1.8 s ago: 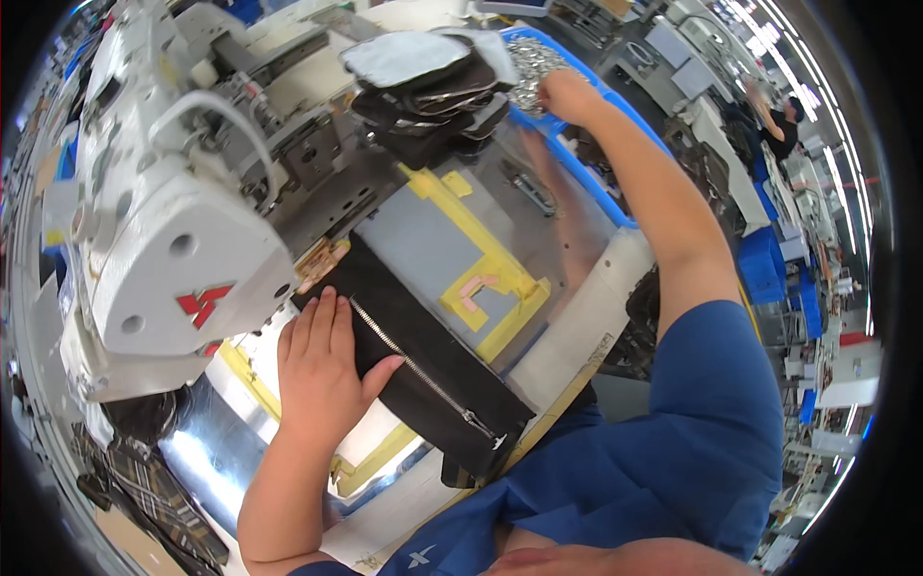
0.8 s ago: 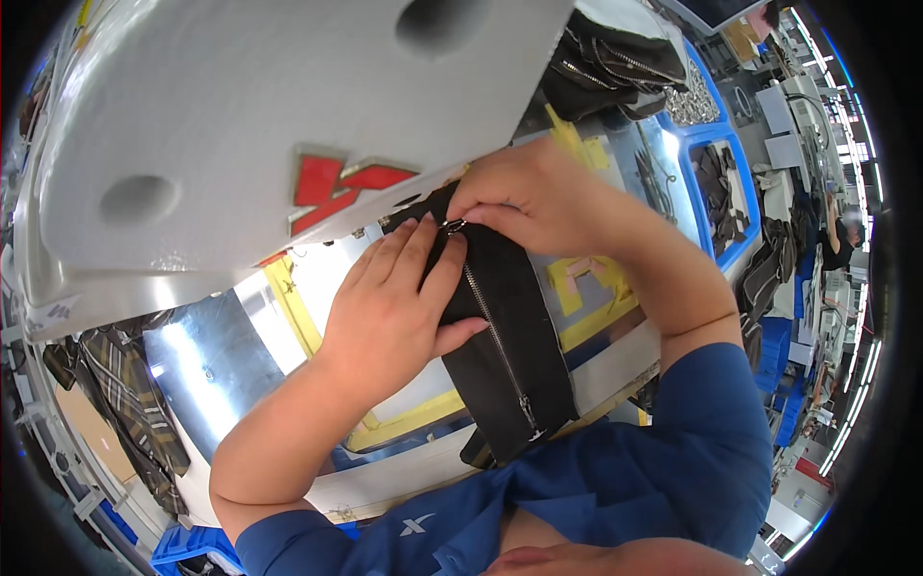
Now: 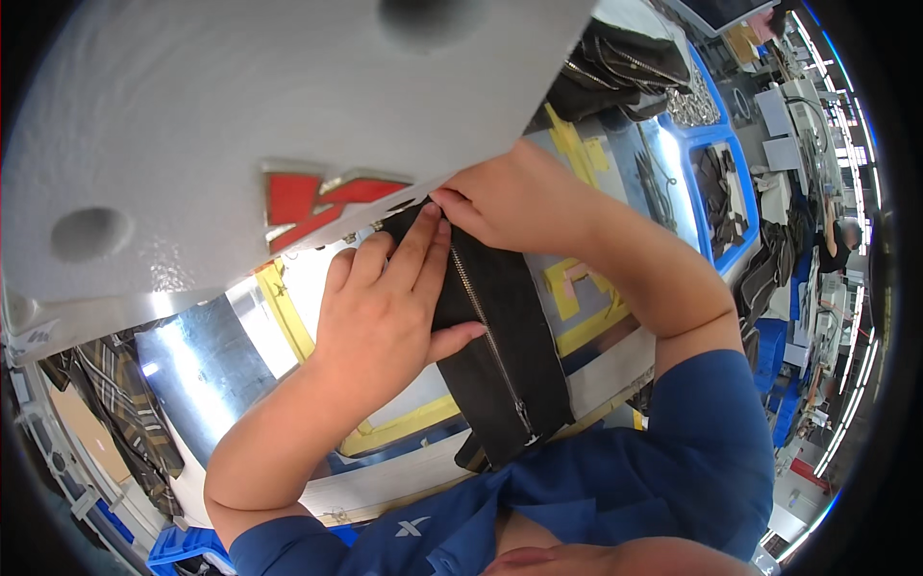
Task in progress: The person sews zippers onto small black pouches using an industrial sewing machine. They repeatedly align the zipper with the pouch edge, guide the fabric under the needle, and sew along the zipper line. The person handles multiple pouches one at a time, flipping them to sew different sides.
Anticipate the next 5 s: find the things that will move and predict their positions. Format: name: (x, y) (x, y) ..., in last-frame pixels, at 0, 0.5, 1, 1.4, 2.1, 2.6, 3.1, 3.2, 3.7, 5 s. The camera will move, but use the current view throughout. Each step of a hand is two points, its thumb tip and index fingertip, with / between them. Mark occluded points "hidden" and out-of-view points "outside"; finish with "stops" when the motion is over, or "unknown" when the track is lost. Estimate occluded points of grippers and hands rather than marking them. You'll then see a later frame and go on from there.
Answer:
black zippered fabric panel with plaid section: (486, 328) (488, 330) (487, 332) (481, 329) (456, 336) (451, 345) (457, 346) (456, 347) (461, 364) (460, 362)
left hand: (462, 334)/(437, 232) (462, 328)/(435, 231) (458, 323)/(433, 230) (449, 316)/(424, 226) (426, 280)/(392, 223) (420, 289)/(387, 233) (428, 294)/(393, 219) (431, 292)/(393, 220) (452, 342)/(389, 227) (445, 336)/(383, 215)
right hand: (445, 199)/(452, 192) (476, 231)/(450, 202) (470, 225)/(449, 203) (455, 229)/(439, 204) (431, 221)/(426, 212) (435, 241)/(427, 226) (427, 259)/(418, 209) (425, 263)/(415, 210) (424, 306)/(414, 211) (422, 303)/(413, 206)

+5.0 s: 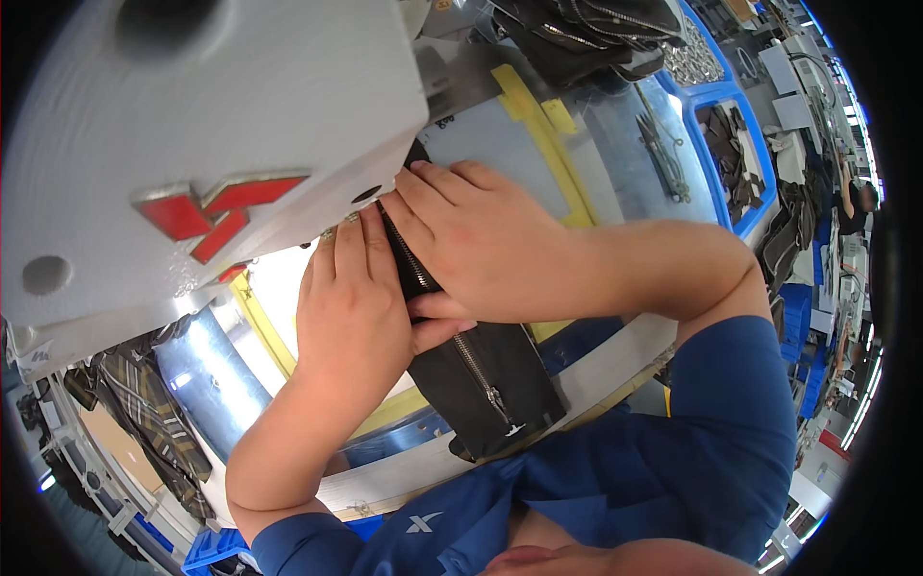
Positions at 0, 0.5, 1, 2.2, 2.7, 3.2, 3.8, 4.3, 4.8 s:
black zippered fabric panel with plaid section: (464, 350) (455, 345) (458, 336) (490, 399) stops
small black pouch with pale lining: hidden hidden hidden (313, 385) (441, 327) (437, 324) (445, 335) (445, 339) (441, 349)
left hand: (449, 324)/(370, 209) (441, 324)/(364, 208) (454, 327)/(370, 213) (256, 416)/(210, 363) (386, 292)/(361, 254) (366, 277)/(364, 271) (388, 283)/(379, 269) (391, 286)/(383, 274) (389, 283)/(384, 280)
right hand: (420, 293)/(399, 196) (411, 299)/(389, 196) (425, 299)/(410, 206) (438, 421)/(404, 342) (438, 275)/(435, 245) (428, 264)/(416, 246) (423, 276)/(421, 260) (422, 276)/(422, 263) (428, 275)/(430, 268)

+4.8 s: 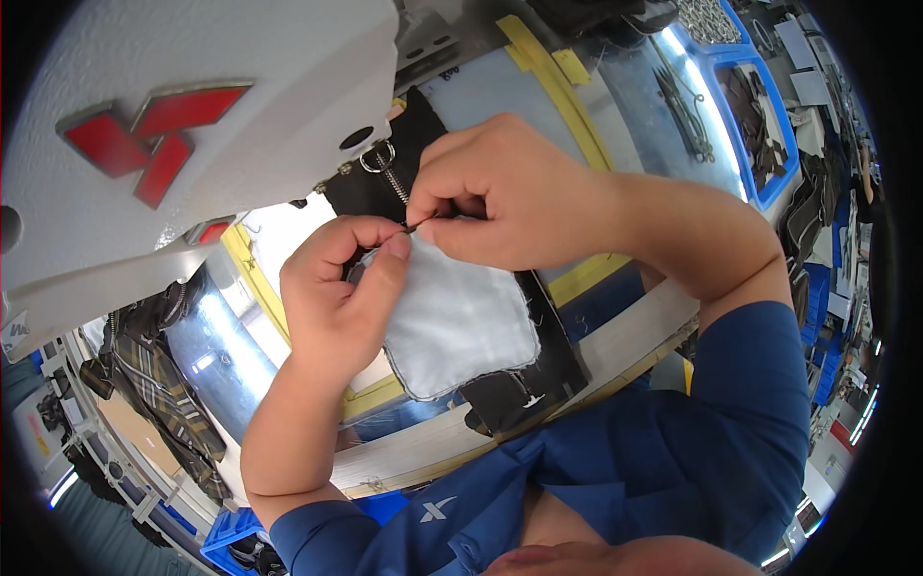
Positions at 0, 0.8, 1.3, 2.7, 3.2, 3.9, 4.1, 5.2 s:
black zippered fabric panel with plaid section: (519, 383) (519, 383) (519, 383) (519, 383) (519, 383) (519, 383) (519, 383) (490, 301)
small black pouch with pale lining: (454, 314) (432, 243) (415, 222) (401, 214) (405, 219) (404, 218) (404, 217) (453, 207)
left hand: (397, 245)/(393, 242) (353, 188)/(331, 188) (321, 189)/(311, 168) (322, 176)/(303, 156) (314, 193)/(296, 176) (299, 202)/(295, 185) (294, 203)/(292, 185) (456, 282)/(427, 203)
right hand: (437, 232)/(440, 226) (390, 152)/(406, 138) (389, 140)/(410, 131) (388, 127)/(405, 115) (388, 132)/(411, 120) (390, 136)/(415, 127) (394, 137)/(415, 127) (421, 118)/(426, 109)

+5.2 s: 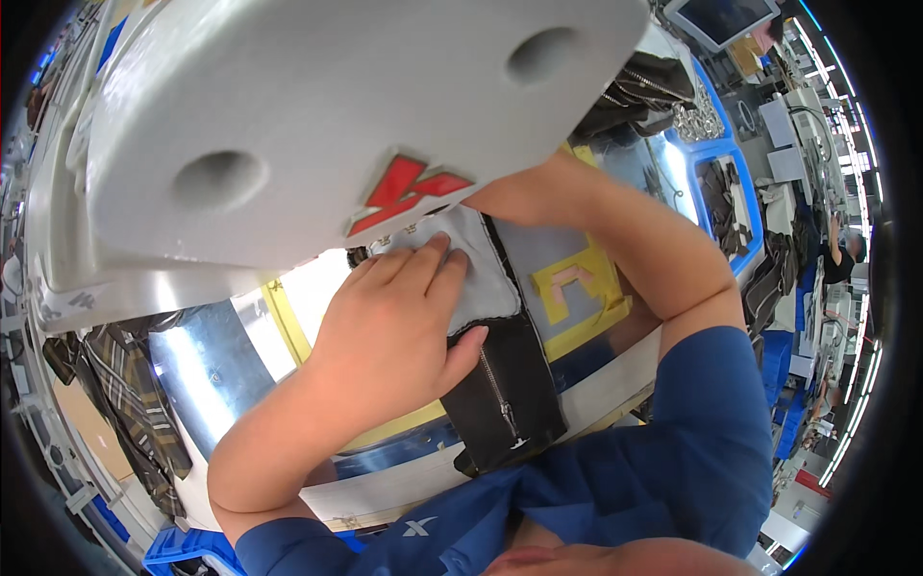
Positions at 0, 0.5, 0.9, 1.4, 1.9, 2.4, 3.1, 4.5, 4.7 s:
black zippered fabric panel with plaid section: (493, 353) (488, 356) (492, 356) (486, 361) (480, 352) (486, 347) (490, 335) (293, 411) (345, 329)
silver metal ring: hidden hidden hidden hidden hidden hidden hidden (536, 574) (509, 536)
small black pouch with pale lining: (469, 269) (459, 273) (467, 274) (464, 281) (452, 271) (452, 256) (457, 238) (498, 513) (493, 493)
left hand: (466, 334)/(454, 264) (456, 336)/(442, 265) (457, 337)/(452, 254) (455, 341)/(452, 259) (455, 362)/(448, 268) (456, 360)/(468, 284) (471, 316)/(469, 288) unknown
right hand: (451, 186)/(452, 177) (448, 185)/(434, 174) (461, 192)/(466, 187) (450, 186)/(460, 184) (451, 182)/(452, 175) (455, 182)/(458, 177) (466, 192)/(476, 177) (534, 501)/(503, 472) (492, 477)/(467, 454)

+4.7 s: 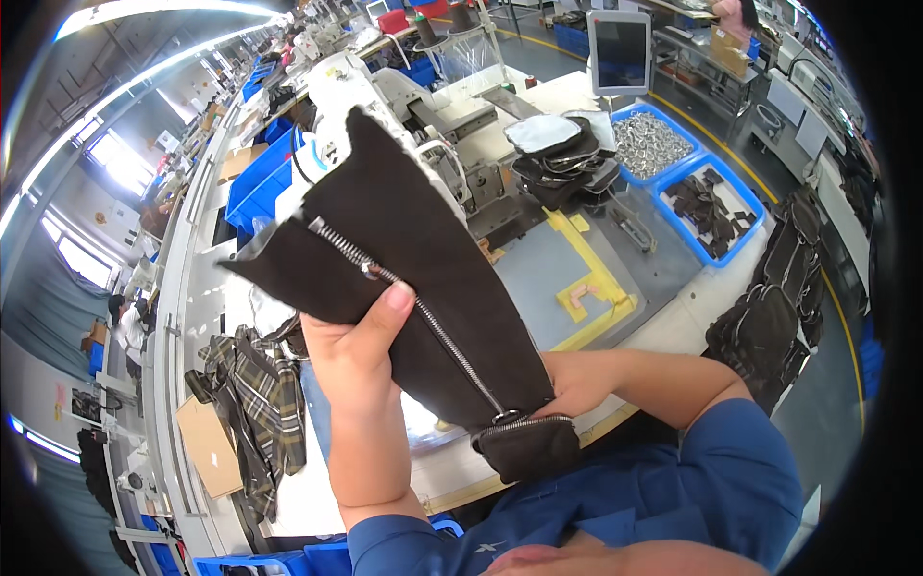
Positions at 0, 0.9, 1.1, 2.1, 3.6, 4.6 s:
black zippered fabric panel with plaid section: (418, 288) (499, 333) (502, 323) (504, 312) (492, 322) (478, 337)
silver metal ring: (506, 419) (521, 389) (524, 379) (532, 368) (520, 364) hidden
small black pouch with pale lining: (529, 448) (539, 420) (542, 407) (551, 391) (536, 389) (536, 396)
left hand: (393, 291)/(363, 238) (490, 319)/(476, 295) (497, 317)/(482, 298) (495, 354)/(485, 342) (472, 364)/(481, 357) (492, 372)/(496, 371)
right hand: (522, 425)/(508, 416) (478, 285)/(471, 276) (490, 295)/(477, 281) (503, 341)/(488, 316) (519, 338)/(480, 292) (516, 347)/(513, 339)

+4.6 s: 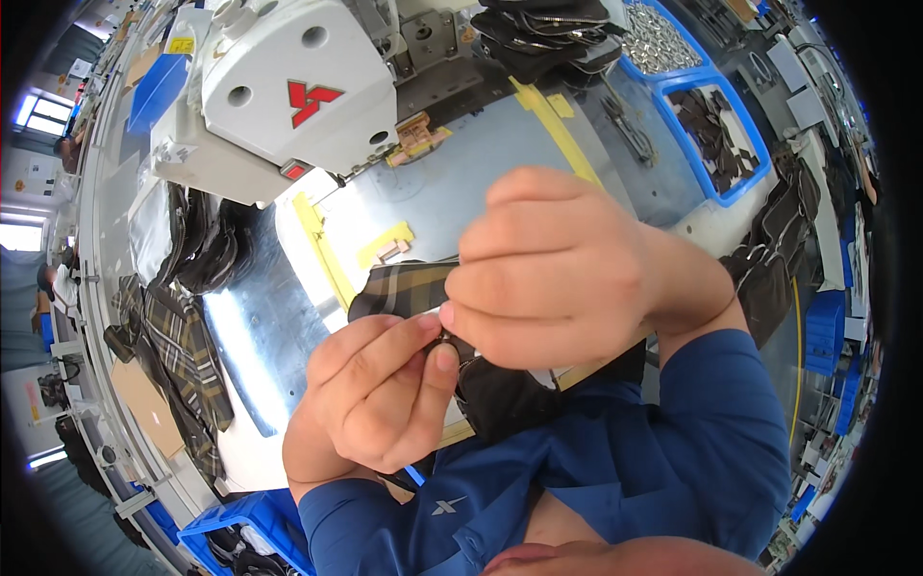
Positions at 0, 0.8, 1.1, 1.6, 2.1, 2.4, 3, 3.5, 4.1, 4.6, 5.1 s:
black zippered fabric panel with plaid section: (411, 292) (405, 311) (407, 317) (406, 308) (425, 297) (444, 299) (454, 310) (461, 316) (452, 275) (478, 271) (489, 267)
silver metal ring: hidden hidden hidden hidden hidden (481, 357) (476, 356) (477, 356) (490, 363) (510, 360) (526, 350)
small black pouch with pale lining: (508, 399) (497, 399) (493, 414) (495, 415) (501, 411) (509, 399) (503, 400) (508, 399) (516, 407) (532, 397) (537, 387)
left hand: (435, 342)/(443, 353) (411, 409)/(333, 351) (390, 367)/(376, 360) (404, 366)/(405, 355) (420, 357)/(409, 349) (344, 336)/(376, 245) (429, 297)/(419, 276) (443, 289)/(435, 273) (419, 197)/(414, 185) (454, 244)/(399, 185) (475, 243)/(427, 173)
right hand: (476, 313)/(473, 307) (471, 325)/(459, 317) (468, 344)/(462, 345) (465, 350)/(459, 351) (479, 358)/(464, 346) (448, 274)/(439, 254) (459, 291)/(445, 270) (461, 291)/(458, 277) (439, 202)/(432, 194) (446, 170)/(472, 164) (447, 166)/(473, 155)

